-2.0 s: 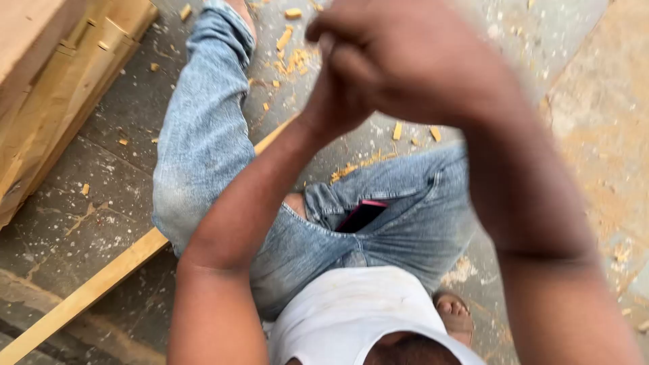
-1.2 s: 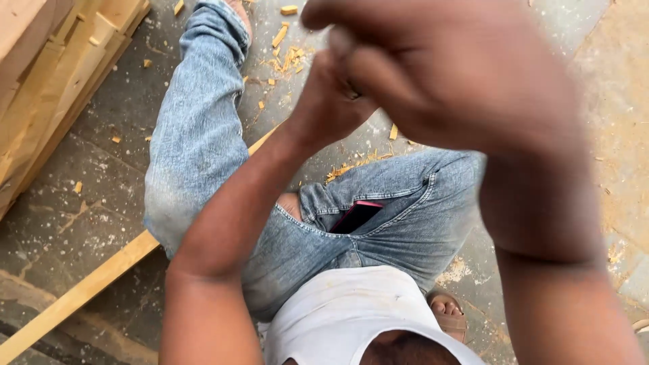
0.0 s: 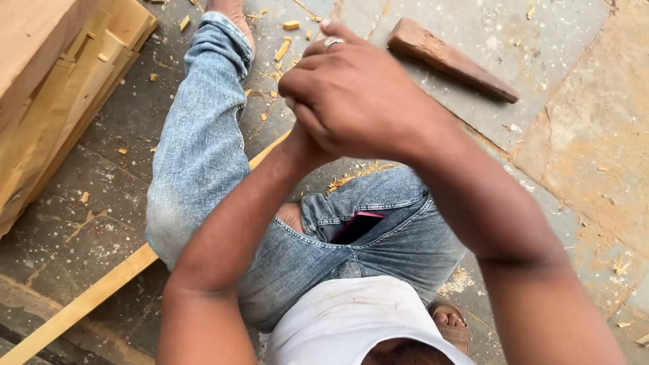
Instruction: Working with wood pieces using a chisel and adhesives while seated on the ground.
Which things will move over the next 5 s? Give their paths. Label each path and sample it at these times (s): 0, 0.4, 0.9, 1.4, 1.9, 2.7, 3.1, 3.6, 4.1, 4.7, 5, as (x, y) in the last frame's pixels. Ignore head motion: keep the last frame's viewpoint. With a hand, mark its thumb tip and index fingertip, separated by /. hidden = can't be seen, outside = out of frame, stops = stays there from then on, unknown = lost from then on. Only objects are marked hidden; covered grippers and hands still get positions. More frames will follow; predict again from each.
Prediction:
chisel with teal and red handle: hidden hidden hidden (345, 85) (410, 42) (368, 74) stops
long yellow wooden plank: (140, 260) (140, 260) (140, 260) (140, 260) (140, 260) (124, 296) (136, 279) (150, 247) (136, 221) (115, 256) (106, 296)
left hand: (379, 117)/(372, 72) (378, 121)/(376, 75) (371, 121)/(371, 83) (352, 102)/(347, 103) (156, 103)/(126, 64) (161, 254)/(165, 235) (209, 239)/(205, 230) (229, 233)/(215, 230) (165, 243)/(179, 234) (130, 256)/(138, 244) (171, 255)/(179, 237)
right hand: (298, 106)/(299, 100) (311, 94)/(316, 90) (302, 84)/(297, 72) (331, 104)/(328, 66) (403, 79)/(410, 65) (340, 100)/(340, 83) (365, 83)/(374, 69) (371, 75)/(365, 64) (368, 42)/(361, 35) (362, 67)/(355, 56) (338, 84)/(333, 72)

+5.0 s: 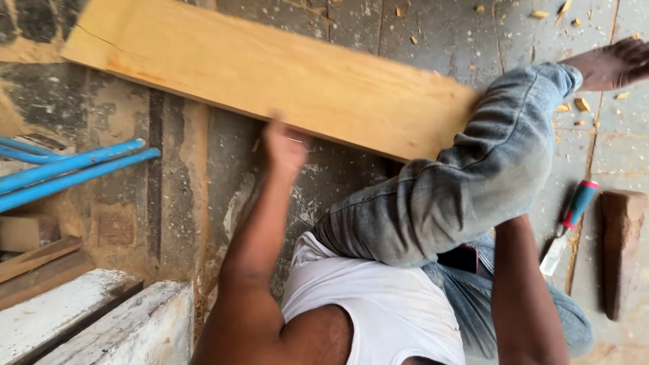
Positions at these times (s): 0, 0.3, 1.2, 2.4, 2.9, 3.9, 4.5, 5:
long yellow wooden plank: (284, 86) (243, 74) (202, 94) (254, 61) (264, 50) (318, 74) (353, 79) (359, 87)
black phone in a pink case: (459, 259) (459, 259) (459, 259) (459, 259) (459, 259) (459, 259) (496, 258) (530, 284)
left hand: (277, 111)/(293, 109) (345, 128)/(352, 123) (251, 129)/(268, 120) (218, 60)/(233, 48) (259, 77)/(268, 71) (356, 115)/(362, 119) (358, 111)/(347, 111) (402, 85)/(388, 51)
right hand: (511, 180)/(512, 170) (522, 171)/(523, 162) (382, 154)/(361, 122) (385, 124)/(381, 111) (412, 138)/(426, 112) (494, 250)/(498, 244) (500, 263)/(503, 260) (541, 301)/(534, 297)

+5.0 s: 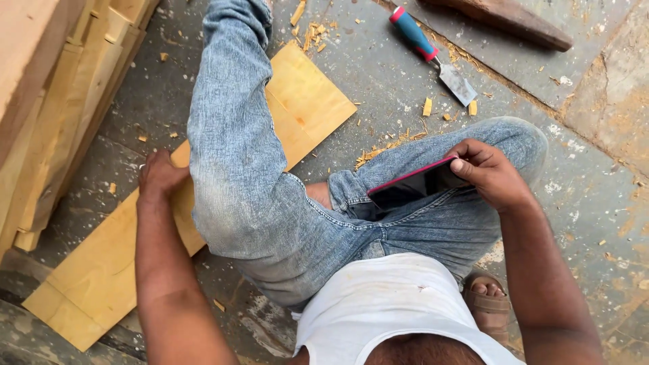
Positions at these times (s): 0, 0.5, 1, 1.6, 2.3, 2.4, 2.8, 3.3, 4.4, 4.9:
long yellow wooden plank: (186, 203) (202, 196) (184, 205) (220, 224) stops
black phone in a pink case: (416, 184) (409, 176) (395, 162) (331, 147) (288, 258) (280, 275) (366, 240) (503, 298) (535, 312) (525, 342)
left hand: (202, 160)/(169, 152) (218, 154)/(187, 153) (208, 145)/(197, 136) (161, 204)/(159, 201) (308, 267)/(247, 250) (315, 280)/(246, 262) (374, 269)/(345, 221) (421, 316)/(444, 253) (499, 302)/(496, 298) (493, 297)/(495, 291)
right hand: (454, 163)/(450, 162) (446, 150)/(441, 150) (439, 128)/(436, 129) (364, 111)/(362, 118) (291, 197)/(283, 202) (303, 221)/(282, 225) (379, 259)/(379, 208) (497, 321)/(486, 234) (532, 331)/(524, 281) outside/(512, 304)

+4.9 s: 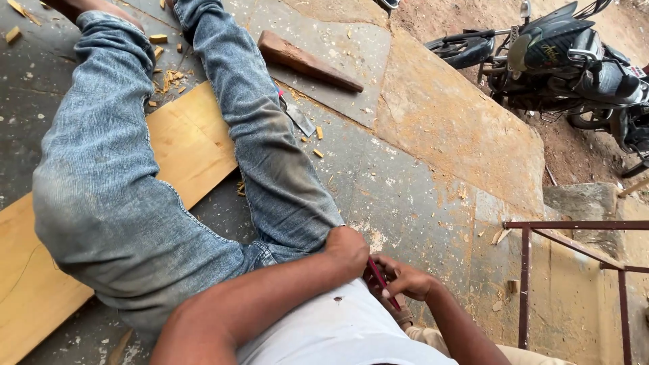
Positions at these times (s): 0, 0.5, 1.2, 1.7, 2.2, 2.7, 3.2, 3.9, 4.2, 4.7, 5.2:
chisel with teal and red handle: (289, 108) (289, 108) (289, 108) (289, 108) (289, 108) (289, 108) (289, 108) (289, 108) (258, 84) (212, 42) outside
black phone in a pink case: (381, 280) (367, 277) hidden hidden hidden hidden hidden hidden hidden hidden hidden
dark brown wooden mallet: (307, 62) (307, 62) (307, 62) (307, 62) (307, 62) (307, 62) (307, 62) (307, 62) (307, 62) (307, 62) (269, 59)
left hand: (349, 258)/(350, 255) (362, 255)/(358, 252) (368, 272)/(365, 268) (362, 266)/(365, 256) (366, 262)/(367, 254) (368, 255)/(369, 249) (356, 259)/(353, 249) (271, 134)/(243, 141) (271, 143)/(247, 147) (226, 29)/(193, 11) outside
right hand: (385, 297)/(365, 261) (356, 297)/(356, 266) (349, 278)/(364, 248) (349, 264)/(372, 240) (365, 277)/(369, 247) (364, 245)/(364, 234) (384, 251)/(378, 232) (309, 76)/(309, 66) (265, 92)/(266, 87) (230, 68)/(239, 60) (296, 92)/(305, 75)

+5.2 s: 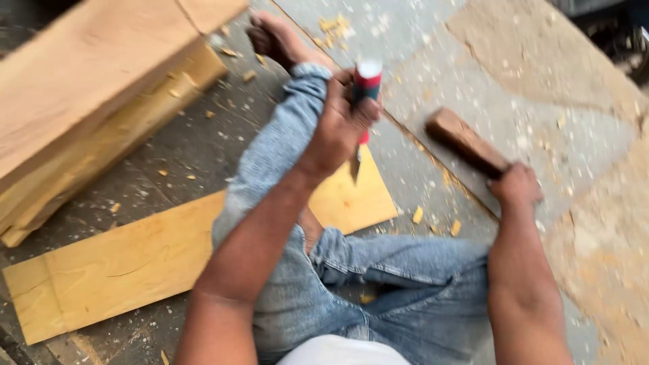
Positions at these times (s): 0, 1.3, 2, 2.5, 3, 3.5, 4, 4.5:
chisel with teal and red handle: (364, 117) (372, 149) (370, 154) (370, 152) (363, 147) (359, 152) (353, 149) (347, 146)
dark brown wooden mallet: (473, 150) (429, 177) (430, 181) (428, 183) (435, 178) (416, 144) (408, 134) (426, 136)
left hand: (375, 104)/(368, 76) (400, 162)/(382, 155) (396, 162)/(381, 157) (398, 161)/(383, 156) (392, 153)/(377, 154) (382, 153)/(377, 150) (372, 150)/(373, 141) (367, 148)/(362, 145)
right hand: (488, 183)/(513, 167) (434, 208)/(430, 213) (432, 211)/(428, 213) (430, 213)/(426, 216) (430, 218)/(434, 209) (408, 197)/(416, 144) (408, 204)/(406, 152) (405, 212)/(412, 159)

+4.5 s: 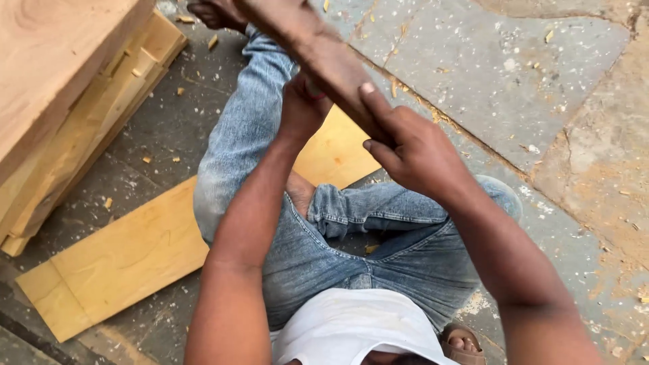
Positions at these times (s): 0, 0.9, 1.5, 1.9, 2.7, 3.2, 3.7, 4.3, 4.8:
chisel with teal and red handle: (314, 89) (327, 88) (327, 89) (326, 87) (309, 82) (299, 80) (319, 89) stops
dark brown wooden mallet: (319, 56) (389, 77) (392, 80) (386, 55) (327, 24) (364, 55) (379, 63) stops
left hand: (331, 87)/(325, 85) (356, 86)/(342, 91) (355, 90)/(340, 93) (347, 90)/(341, 90) (346, 89)/(341, 69) (315, 64)/(308, 65) (344, 92)/(333, 92) (340, 93)/(332, 91) (337, 88)/(328, 89)
right hand: (370, 151)/(363, 89) (403, 159)/(426, 95) (403, 161)/(430, 95) (397, 142)/(431, 61) (380, 155)/(385, 84) (388, 159)/(409, 93) (393, 165)/(421, 98) stops

